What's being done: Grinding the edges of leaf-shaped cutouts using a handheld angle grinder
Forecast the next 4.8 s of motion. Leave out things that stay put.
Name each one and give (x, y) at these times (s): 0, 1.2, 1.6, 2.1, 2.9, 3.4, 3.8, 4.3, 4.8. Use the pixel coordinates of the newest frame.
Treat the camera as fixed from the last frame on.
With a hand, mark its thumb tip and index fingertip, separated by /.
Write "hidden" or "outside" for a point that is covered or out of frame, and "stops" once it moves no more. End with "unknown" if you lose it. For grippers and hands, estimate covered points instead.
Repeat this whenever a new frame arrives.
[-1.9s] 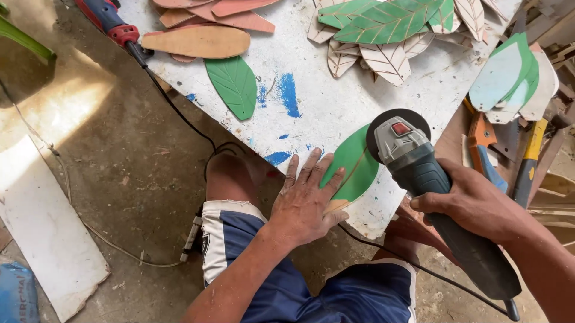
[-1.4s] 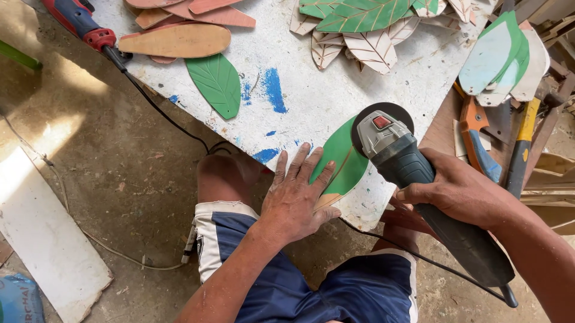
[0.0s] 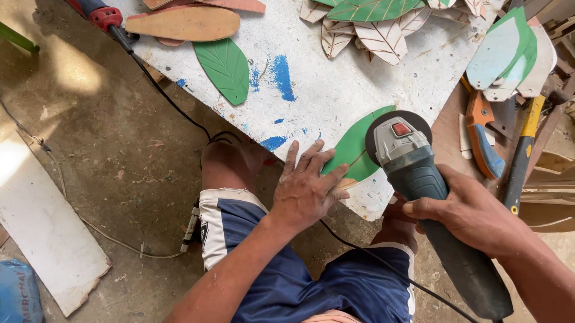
gray and black angle grinder: (429, 197) (423, 166) (455, 166) (426, 191) (417, 173) (408, 141) (415, 208) (407, 203) (398, 157)
green leaf cutout with bare wood base: (359, 151) (360, 154) (368, 132) (367, 129) (361, 133) (364, 135) (368, 125) (364, 121) (355, 143)
left hand: (348, 194)/(345, 166) (346, 187)/(347, 169) (358, 173)/(350, 151) (350, 173)/(345, 152) (348, 171)/(344, 151) (347, 171)/(342, 148) (342, 171)/(341, 159) (342, 170)/(339, 161) (342, 174)/(337, 166)
right hand: (407, 207)/(407, 191) (399, 174)/(407, 162) (429, 171)/(434, 159) (401, 197)/(404, 188) (399, 182)/(396, 165) (385, 144)/(396, 138) (392, 219)/(396, 205) (384, 210)/(390, 199) (375, 167)/(385, 153)

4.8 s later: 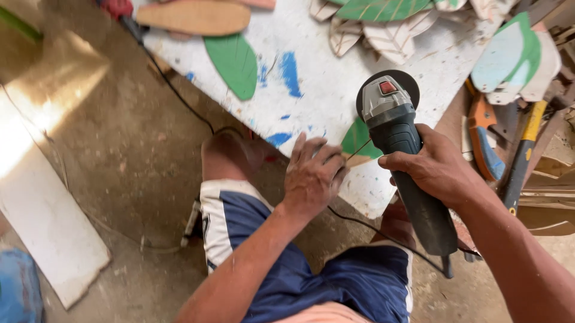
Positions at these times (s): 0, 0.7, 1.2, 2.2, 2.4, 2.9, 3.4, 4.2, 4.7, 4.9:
gray and black angle grinder: (404, 153) (467, 257) (423, 229) (428, 218) (421, 230) (388, 239) (390, 234) (380, 242) (381, 241) (383, 238)
green leaf cutout with bare wood base: (361, 139) (387, 125) (366, 143) (355, 166) (339, 142) (349, 134) (347, 140) (345, 129) stops
left hand: (347, 169)/(343, 161) (388, 115)/(376, 112) (358, 149)/(344, 114) (346, 173)/(346, 141) (330, 144)/(320, 115) (338, 143)/(319, 117) (339, 147)/(330, 119) (333, 136)/(319, 107) (338, 138)/(341, 120) (336, 142)/(337, 121)
right hand: (381, 161)/(392, 148) (452, 258)/(448, 242) (403, 237)/(410, 207) (413, 217)/(410, 190) (400, 244)/(411, 216) (367, 248)/(372, 222) (370, 244)/(376, 219) (361, 255)/(366, 232) (361, 252)/(364, 231) (363, 250)/(367, 232)

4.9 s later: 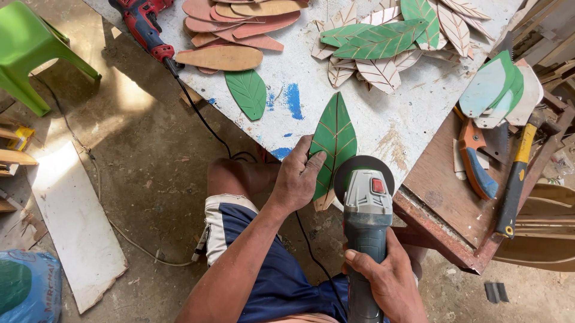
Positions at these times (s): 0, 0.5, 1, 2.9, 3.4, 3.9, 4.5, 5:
gray and black angle grinder: (367, 242) (371, 248) (358, 248) hidden hidden (476, 241) (434, 240) (467, 257)
green leaf cutout with bare wood base: (333, 148) (321, 133) (327, 132) (385, 14) (376, 11) (393, 72) (363, 67) (377, 35)
left hand: (324, 154)/(326, 138) (310, 135)/(293, 120) (316, 138)/(299, 121) outside outside (421, 59)/(385, 38) (378, 52)/(364, 41) (485, 116)/(483, 82)
right hand: (347, 252)/(353, 238) (353, 263)/(359, 242) (340, 257)/(348, 238) unknown

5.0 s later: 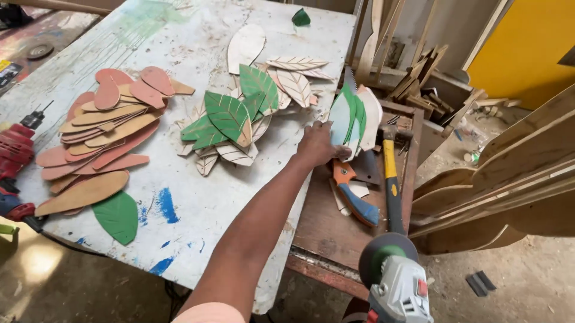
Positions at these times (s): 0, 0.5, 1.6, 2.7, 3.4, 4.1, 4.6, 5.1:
gray and black angle grinder: (371, 295) (408, 300) outside outside outside outside outside outside
pale blue leaf cutout with white back: (338, 121) (314, 136) (254, 240) (230, 240) (236, 299) (212, 270) (225, 218) (239, 267)
left hand: (342, 148)/(330, 121) (306, 149)/(308, 146) (229, 258)/(243, 244) (213, 235)/(225, 226) (242, 270)/(253, 275) (184, 265)/(230, 246) (204, 231)/(196, 200) (216, 273)/(224, 236)

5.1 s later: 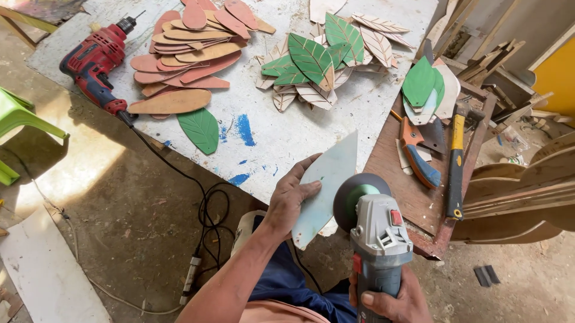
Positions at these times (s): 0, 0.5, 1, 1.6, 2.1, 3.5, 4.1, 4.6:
gray and black angle grinder: (379, 265) (404, 248) (348, 280) (396, 250) (413, 254) (349, 159) (343, 158) (343, 162)
pale blue leaf cutout with white back: (325, 188) (295, 232) (332, 177) (304, 229) (301, 183) (313, 171) stops
left hand: (318, 183)/(323, 156) (292, 212)/(306, 198) (332, 177)/(342, 177) (321, 213)/(334, 221) (292, 174)/(291, 158) (308, 191)/(301, 168) (308, 191)/(300, 170) (308, 193)/(299, 174)
right hand: (363, 289)/(361, 262) (388, 267)/(380, 240) (335, 322)/(341, 264) (379, 277)/(375, 245) (393, 271)/(390, 257) (327, 164)/(336, 152) (321, 161)/(331, 150) (323, 169)/(333, 156)

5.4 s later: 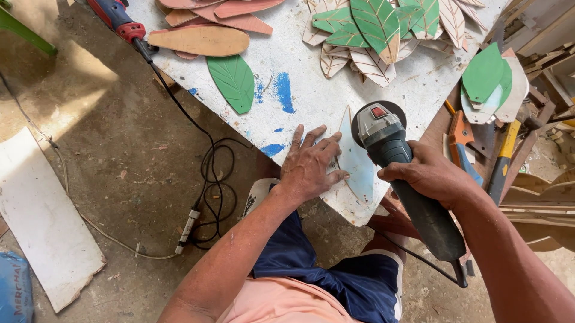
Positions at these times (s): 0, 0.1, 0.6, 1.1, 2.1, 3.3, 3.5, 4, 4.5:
gray and black angle grinder: (404, 175) (405, 178) (410, 196) (420, 214) (452, 273) (419, 187) (419, 185) (416, 165) (408, 210)
pale blue leaf cutout with white back: (356, 160) (355, 160) (355, 161) (354, 155) (358, 158) (356, 169) (357, 169) (357, 169) (350, 170)
left hand: (348, 175)/(338, 154) (348, 175)/(338, 155) (347, 177)/(339, 146) (347, 179)/(339, 143) (337, 162)/(351, 131) (357, 199)/(348, 161) (356, 200)/(349, 162) (352, 209)/(350, 162) (343, 212)/(345, 180)
right hand: (384, 177)/(392, 161) (385, 181)/(391, 164) (387, 199)/(395, 186) (397, 221)/(401, 205) (435, 285)/(430, 254) (399, 193)/(405, 180) (399, 191)/(407, 181) (395, 172)/(403, 158) (387, 215)/(392, 204)

